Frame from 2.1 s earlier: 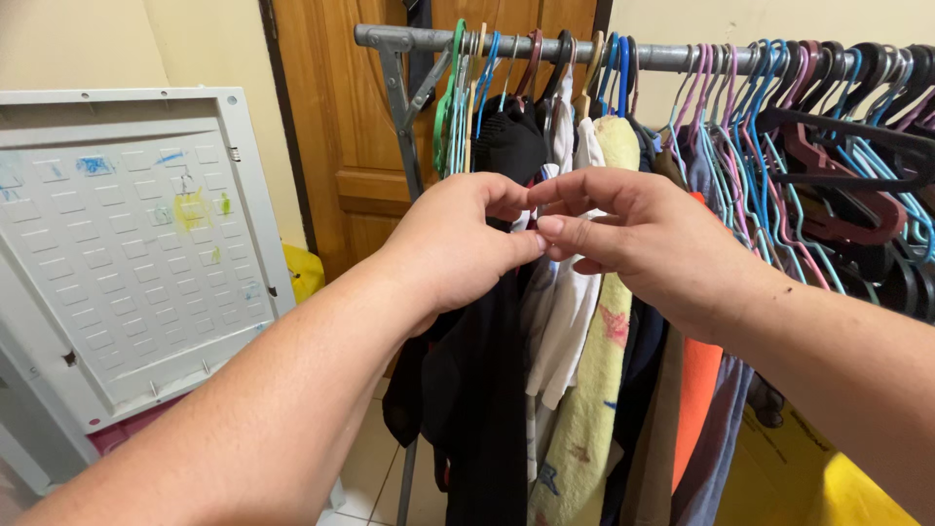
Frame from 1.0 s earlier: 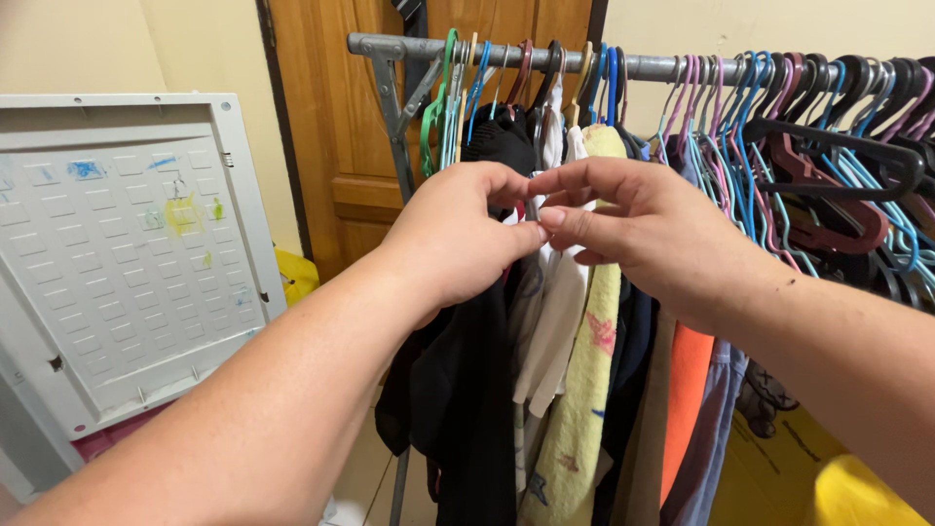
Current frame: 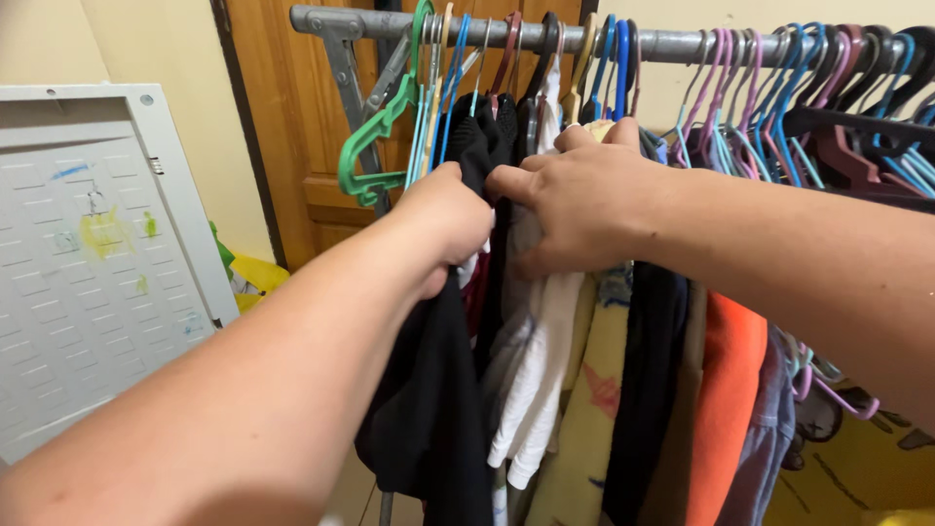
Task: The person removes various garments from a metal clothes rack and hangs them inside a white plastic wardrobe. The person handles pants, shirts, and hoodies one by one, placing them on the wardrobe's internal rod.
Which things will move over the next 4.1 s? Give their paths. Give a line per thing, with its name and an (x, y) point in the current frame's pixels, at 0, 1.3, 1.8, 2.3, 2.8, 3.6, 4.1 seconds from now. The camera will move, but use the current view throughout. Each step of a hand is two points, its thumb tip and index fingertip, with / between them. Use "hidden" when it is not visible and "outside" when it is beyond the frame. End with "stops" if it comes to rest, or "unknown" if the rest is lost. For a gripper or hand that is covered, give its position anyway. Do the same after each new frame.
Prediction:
black elastic-waist pants on a light blue hanger: (431, 373) (459, 363) (460, 346) (489, 318) (479, 436) outside outside
left hand: (476, 217)/(472, 182) (544, 232)/(514, 211) (488, 231)/(454, 191) (464, 143)/(490, 184) (467, 213)/(458, 200) outside outside
right hand: (521, 276)/(500, 184) (484, 190)/(554, 173) (495, 178)/(515, 120) (609, 163)/(537, 100) (511, 379)/(504, 273) outside outside

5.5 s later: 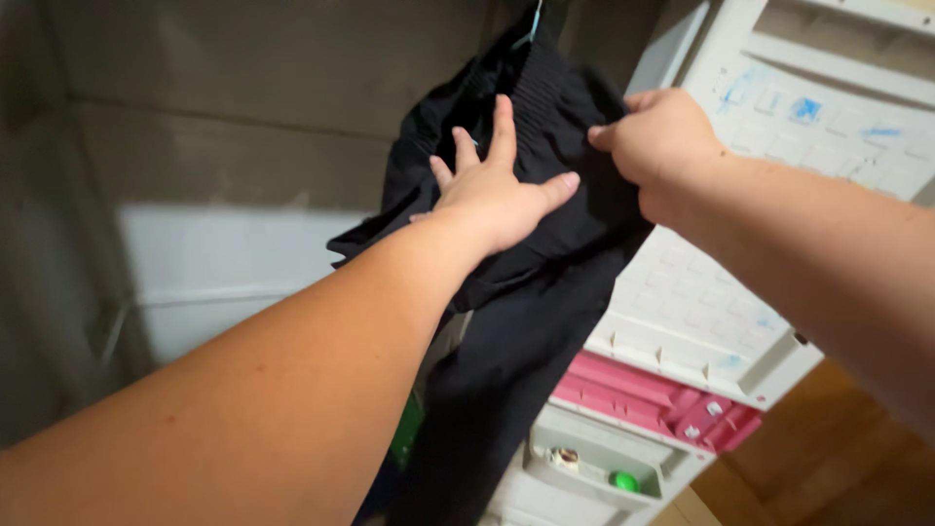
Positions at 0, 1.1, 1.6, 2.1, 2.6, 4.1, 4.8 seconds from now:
black elastic-waist pants on a light blue hanger: (526, 285) (468, 246) (474, 257) (432, 198) stops
left hand: (575, 188)/(497, 101) (533, 208)/(513, 124) (540, 220)/(521, 139) (620, 227)/(599, 150) outside outside outside
right hand: (590, 133)/(586, 126) (550, 126)/(560, 117) (568, 139)/(594, 124) (615, 232)/(597, 195) outside outside outside

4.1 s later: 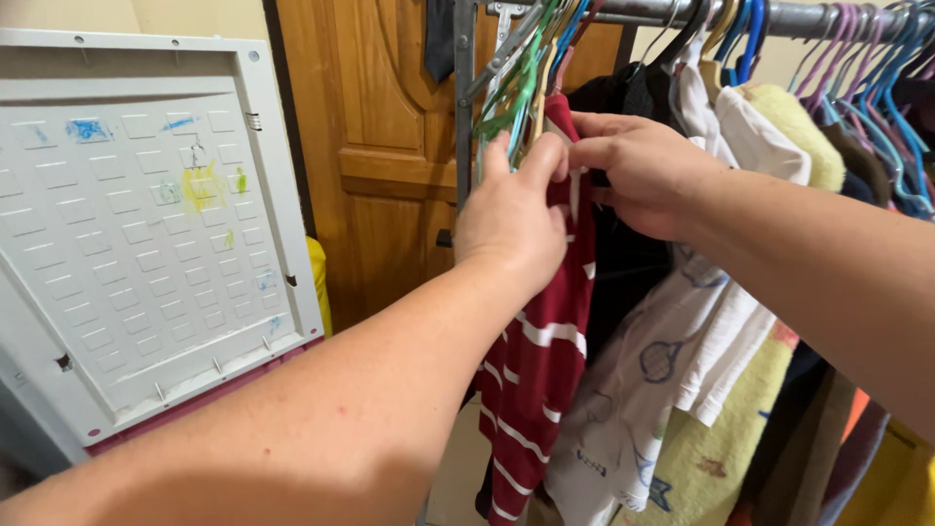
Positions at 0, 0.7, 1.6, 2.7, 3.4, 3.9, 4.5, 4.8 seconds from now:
black pants with a buckled belt on a hanger: (621, 278) (587, 293) (605, 286) (607, 411) outside outside outside outside
left hand: (561, 214)/(553, 171) (544, 213)/(548, 154) (535, 185)/(541, 120) (524, 235)/(524, 123) (522, 458)/(519, 374) (194, 376)/(165, 366) outside outside
right hand: (558, 159)/(529, 128) (622, 223)/(613, 152) (644, 171)/(665, 162) (641, 336)/(661, 326) outside (337, 489)/(348, 470) outside outside

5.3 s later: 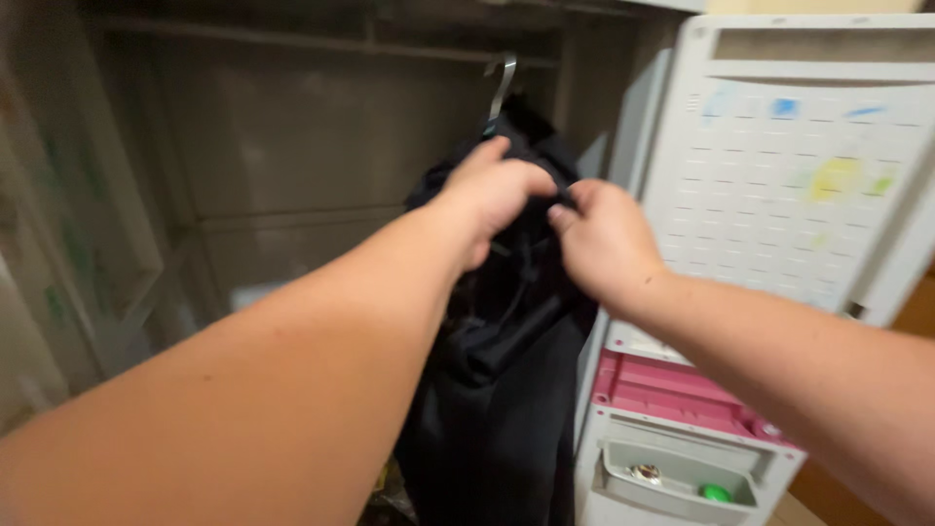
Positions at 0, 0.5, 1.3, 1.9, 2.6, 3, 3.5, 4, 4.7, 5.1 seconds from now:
black pants with a buckled belt on a hanger: (504, 343) (492, 290) (488, 302) (521, 313) (514, 296) stops
left hand: (547, 181)/(504, 137) (543, 217)/(508, 166) (531, 228)/(502, 184) (553, 242)/(523, 200) outside unknown
right hand: (552, 212)/(557, 217) (530, 141)/(537, 154) (524, 161)/(532, 159) (617, 203)/(635, 193) outside/(930, 340) unknown

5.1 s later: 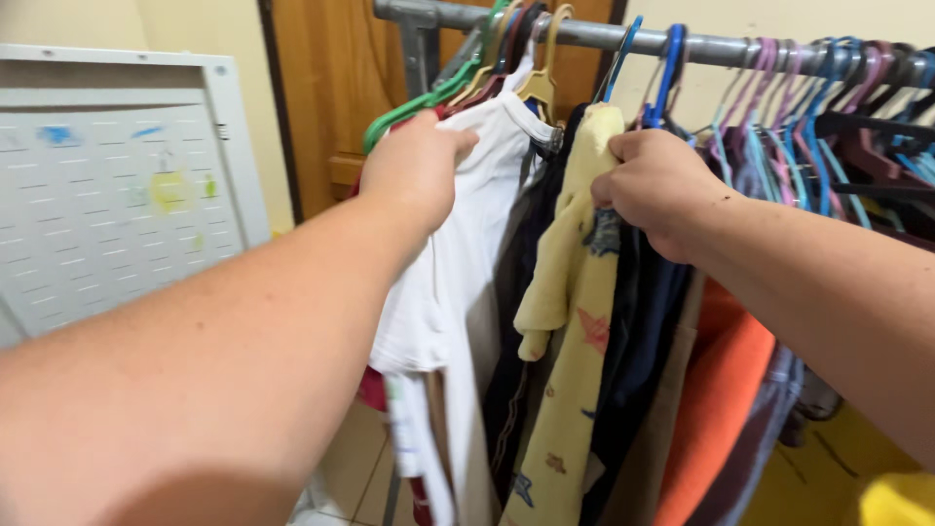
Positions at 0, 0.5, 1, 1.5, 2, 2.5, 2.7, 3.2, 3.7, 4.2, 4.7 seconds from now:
khaki pants with a blue belt on a hanger: hidden hidden (498, 285) (492, 301) (518, 300) (504, 339) (479, 410) outside outside outside outside
left hand: (460, 155)/(469, 135) (500, 230)/(512, 162) (489, 238)/(447, 193) (447, 238)/(459, 208) (451, 226)/(467, 206) (446, 249)/(461, 209) (444, 297)/(467, 238) (405, 456)/(429, 385) (143, 502)/(202, 457) outside outside
right hand: (584, 192)/(588, 188) (591, 208)/(509, 121) (653, 207)/(628, 198) (495, 208)/(519, 191) (545, 209)/(536, 202) (526, 233)/(528, 215) (508, 297)/(491, 262) outside/(402, 499) outside unknown

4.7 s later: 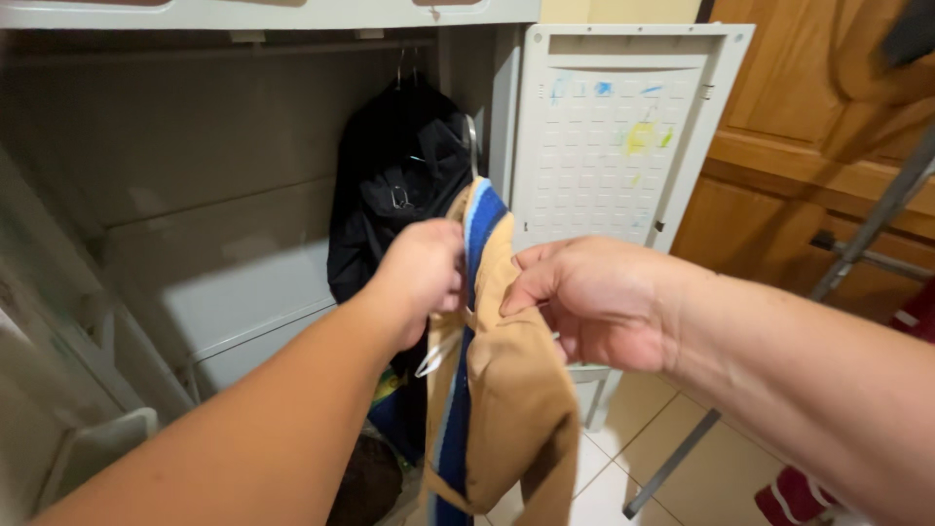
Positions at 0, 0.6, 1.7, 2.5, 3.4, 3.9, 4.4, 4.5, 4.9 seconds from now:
khaki pants with a blue belt on a hanger: (497, 373) (477, 264) (444, 213) (433, 211) (435, 210) (443, 168) (443, 168) (443, 168) hidden
left hand: (470, 234)/(484, 251) (453, 157)/(448, 158) (467, 167)/(425, 115) (458, 178)/(430, 128) (471, 199)/(446, 152) (568, 159)/(565, 135) (884, 197)/(880, 202) outside outside
right hand: (502, 304)/(490, 291) (480, 218)/(481, 196) (459, 128)/(457, 139) (444, 97)/(452, 103) (478, 150)/(473, 113) (566, 152)/(561, 120) (909, 177)/(898, 179) outside outside

